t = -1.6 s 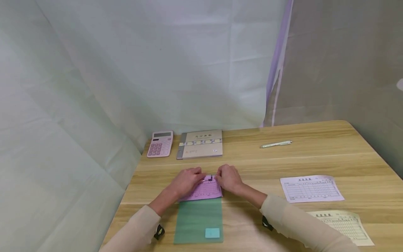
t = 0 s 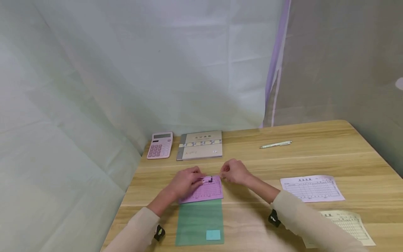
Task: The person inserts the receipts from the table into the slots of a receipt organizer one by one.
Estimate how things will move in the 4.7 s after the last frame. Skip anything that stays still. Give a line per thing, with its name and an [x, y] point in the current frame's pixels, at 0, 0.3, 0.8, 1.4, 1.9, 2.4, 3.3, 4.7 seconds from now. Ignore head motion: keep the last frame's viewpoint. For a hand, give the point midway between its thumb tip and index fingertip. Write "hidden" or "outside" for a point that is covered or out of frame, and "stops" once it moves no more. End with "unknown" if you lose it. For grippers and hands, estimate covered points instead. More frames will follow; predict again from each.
white receipt: [312, 188] [312, 188] [312, 188] [312, 188] [312, 188] [312, 189] [276, 180] [250, 188]
right hand: [215, 174] [237, 155] [282, 153] [318, 167] [321, 177] [321, 178] [284, 166] [257, 176]

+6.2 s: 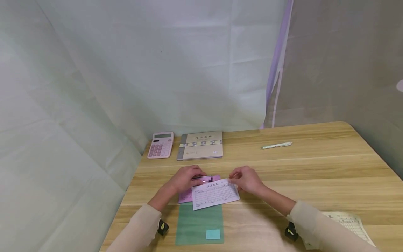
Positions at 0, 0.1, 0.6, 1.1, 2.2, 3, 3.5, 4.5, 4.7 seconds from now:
white receipt: [215, 194] [215, 194] [211, 196] [203, 197] [201, 189] stops
right hand: [223, 181] [223, 181] [219, 182] [212, 182] [212, 181] stops

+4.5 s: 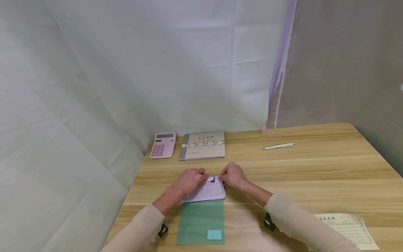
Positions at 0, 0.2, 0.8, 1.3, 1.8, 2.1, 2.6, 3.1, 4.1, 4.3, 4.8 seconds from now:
yellow receipt: [346, 229] [346, 229] [346, 229] [346, 229] [346, 229] [346, 229] [346, 229] [336, 232] [302, 190] [281, 183] [256, 187]
right hand: [212, 179] [212, 179] [213, 179] [213, 179] [231, 167] [262, 164] [322, 189] [340, 214] [309, 177] [287, 171] [260, 175]

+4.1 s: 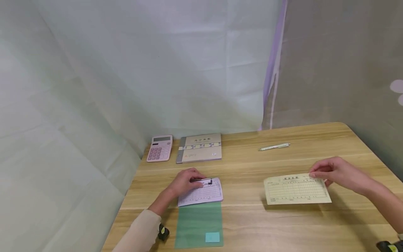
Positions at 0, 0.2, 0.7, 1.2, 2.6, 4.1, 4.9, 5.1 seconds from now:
yellow receipt: [297, 189] [277, 185] [253, 188] [252, 187] [218, 195] [201, 198] [201, 192] [200, 192]
right hand: [304, 176] [283, 171] [256, 175] [258, 175] [226, 182] [210, 182] stops

